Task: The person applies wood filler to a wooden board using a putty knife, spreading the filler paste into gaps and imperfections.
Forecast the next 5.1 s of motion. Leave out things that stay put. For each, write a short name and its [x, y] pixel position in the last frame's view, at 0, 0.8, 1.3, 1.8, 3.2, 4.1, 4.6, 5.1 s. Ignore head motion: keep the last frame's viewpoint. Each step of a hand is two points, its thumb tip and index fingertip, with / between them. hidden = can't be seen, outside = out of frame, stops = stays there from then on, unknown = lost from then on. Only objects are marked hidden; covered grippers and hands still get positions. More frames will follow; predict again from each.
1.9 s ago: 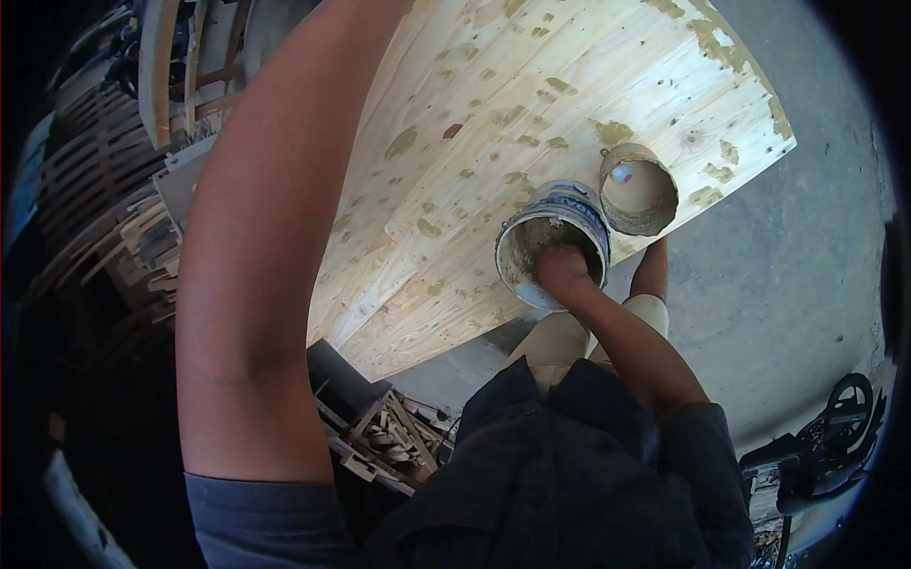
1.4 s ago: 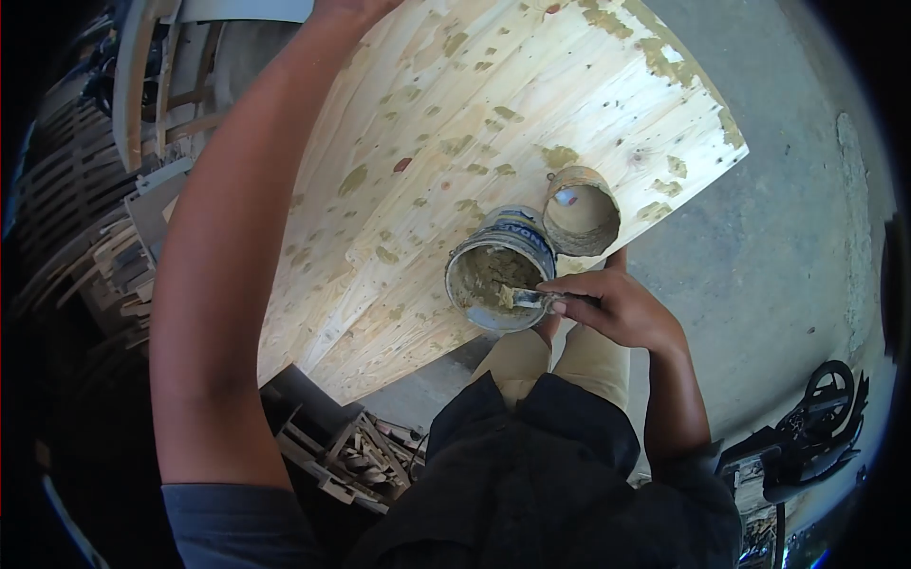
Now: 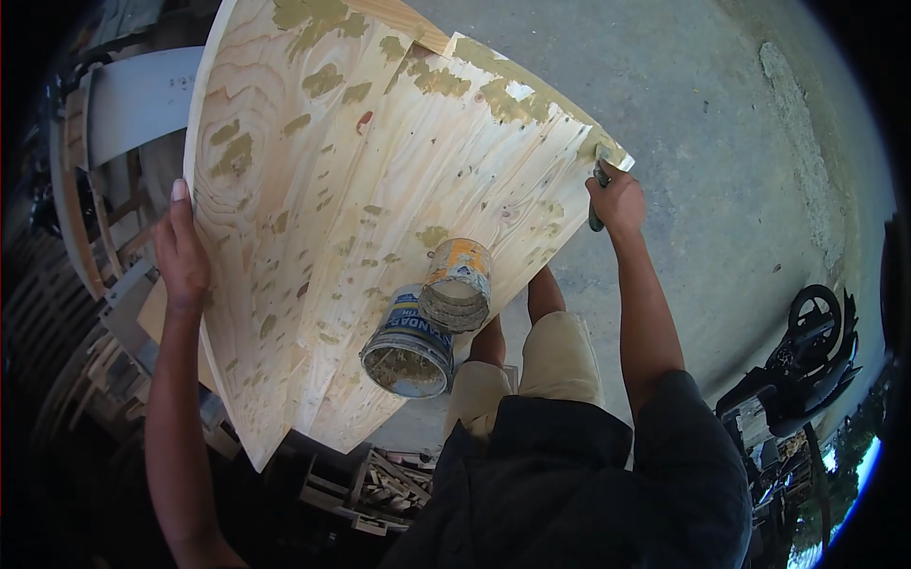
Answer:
green-handled putty knife: [599, 185] [583, 216] [604, 217] [608, 184] [625, 223] [621, 210] [593, 231] [605, 216]
right hand: [590, 186]/[601, 168] [578, 215]/[587, 196] [601, 212]/[609, 189] [600, 192]/[609, 171] [615, 226]/[625, 205] [613, 213]/[624, 191] [590, 229]/[597, 206] [598, 219]/[606, 201]

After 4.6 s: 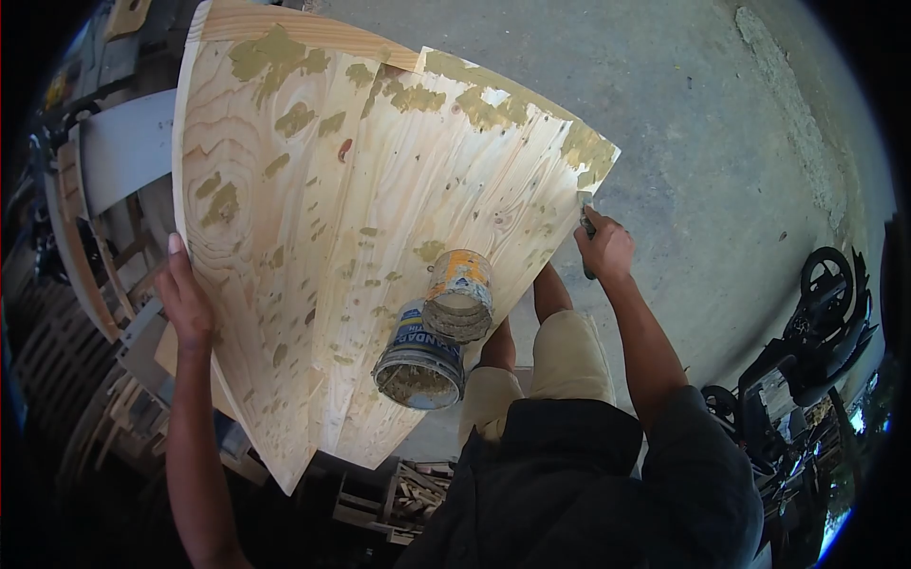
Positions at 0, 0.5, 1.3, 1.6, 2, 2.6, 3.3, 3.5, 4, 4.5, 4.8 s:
green-handled putty knife: [587, 228] [596, 210] [573, 211] [558, 195] [559, 200] [553, 163] [547, 153] [545, 160] [557, 162] [540, 175] [544, 188]
right hand: [583, 226]/[588, 202] [589, 215]/[596, 195] [568, 209]/[575, 187] [555, 196]/[561, 175] [555, 197]/[562, 177] [546, 164]/[557, 144] [537, 157]/[547, 138] [539, 159]/[546, 138] [546, 164]/[556, 146] [536, 172]/[544, 152] [538, 188]/[546, 168]

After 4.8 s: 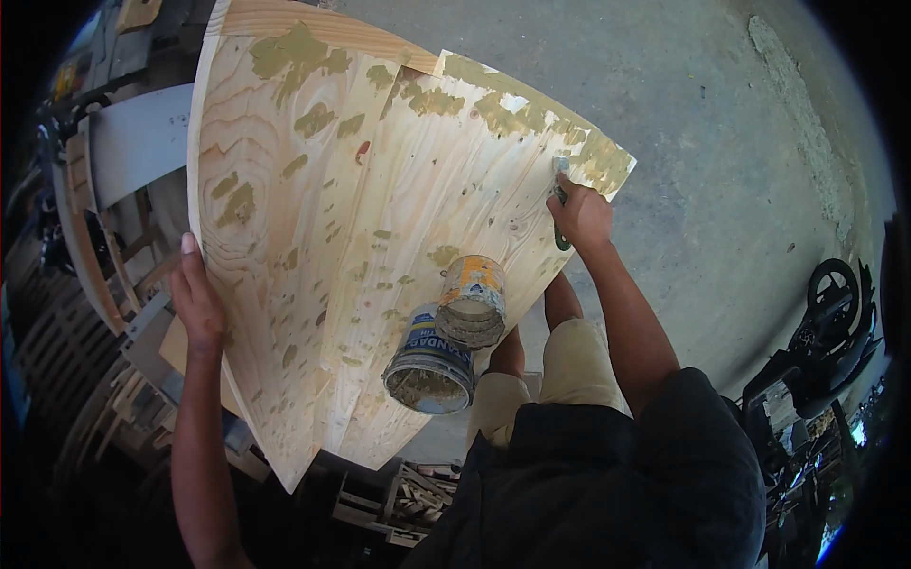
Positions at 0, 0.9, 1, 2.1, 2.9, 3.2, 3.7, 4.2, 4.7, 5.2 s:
green-handled putty knife: [561, 196] [562, 206] [563, 201] [571, 171] [573, 183] [515, 308] [519, 294] [523, 278] [527, 262] [534, 182]
right hand: [555, 196]/[563, 176] [557, 205]/[568, 182] [555, 205]/[564, 180] [567, 171]/[573, 151] [565, 187]/[574, 165] [515, 312]/[500, 287] [433, 402]/[435, 399] [434, 403]/[439, 397] [538, 273]/[523, 249] [531, 194]/[533, 165]

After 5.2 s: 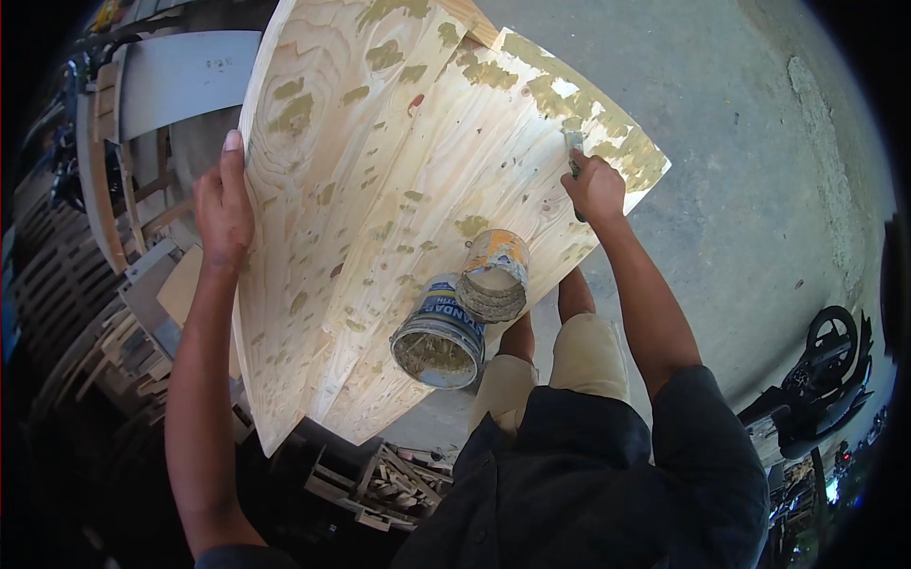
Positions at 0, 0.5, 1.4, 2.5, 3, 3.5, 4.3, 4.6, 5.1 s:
green-handled putty knife: [575, 165] [555, 147] [554, 136] [532, 135] [574, 148] [572, 168] [589, 171] [590, 163] [591, 163]
right hand: [571, 175]/[576, 149] [552, 155]/[556, 135] [550, 145]/[554, 131] [524, 139]/[529, 122] [568, 150]/[573, 131] [569, 168]/[575, 145] [583, 171]/[591, 150] [587, 165]/[593, 142] [588, 161]/[593, 142]

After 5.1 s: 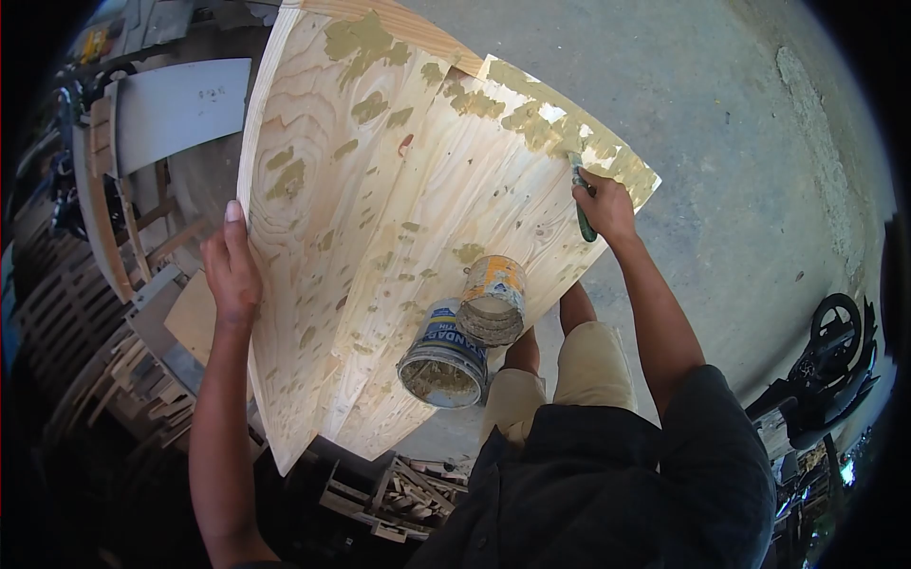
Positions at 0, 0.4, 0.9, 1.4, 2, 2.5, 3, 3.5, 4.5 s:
green-handled putty knife: [581, 188] [580, 186] [585, 187] [582, 190] [517, 223] [506, 230] [527, 219] [531, 202] [539, 186]
right hand: [578, 187]/[582, 166] [573, 187]/[582, 167] [579, 189]/[588, 169] [574, 198]/[583, 175] [519, 234]/[517, 211] [511, 233]/[508, 220] [531, 227]/[524, 207] [540, 215]/[531, 192] [529, 192]/[538, 174]

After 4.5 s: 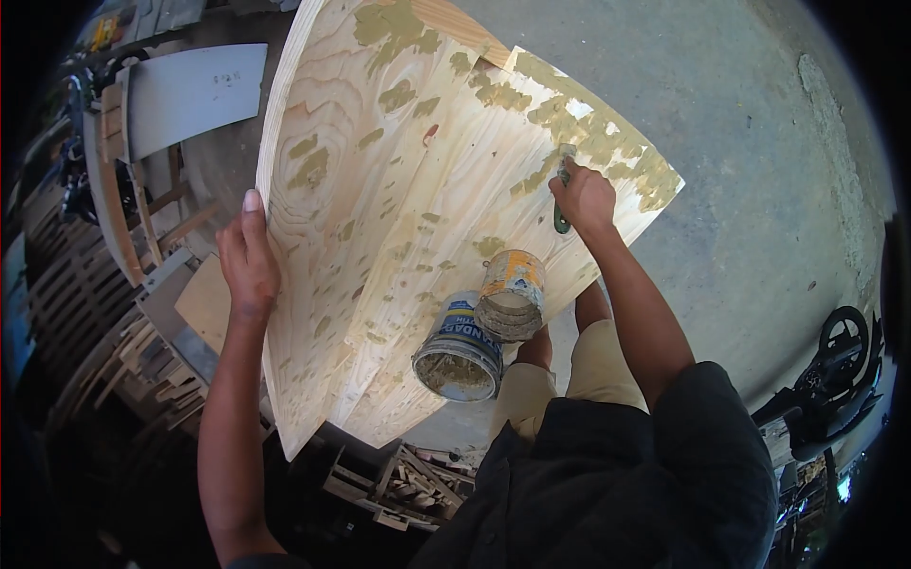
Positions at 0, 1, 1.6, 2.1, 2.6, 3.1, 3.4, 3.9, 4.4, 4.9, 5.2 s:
green-handled putty knife: [564, 182] [564, 236] [557, 239] [548, 235] [663, 254] [640, 234] [647, 243] [654, 264] [635, 252] [661, 246] [644, 252]
left hand: [249, 193]/[263, 227] [248, 194]/[264, 218] [251, 193]/[267, 219] [250, 197]/[266, 218] [243, 199]/[262, 217] [229, 205]/[245, 208] [229, 200]/[255, 203] [232, 200]/[258, 202] [232, 199]/[258, 202] [241, 199]/[258, 204] [242, 199]/[255, 209]
right hand: [554, 188]/[563, 170] [563, 239]/[562, 215] [564, 255]/[559, 234] [551, 254]/[549, 232] [656, 256]/[661, 244] [640, 238]/[642, 241] [650, 246]/[653, 252] [651, 269]/[659, 260] [635, 261]/[644, 257] [656, 263]/[670, 241] [636, 267]/[645, 246]

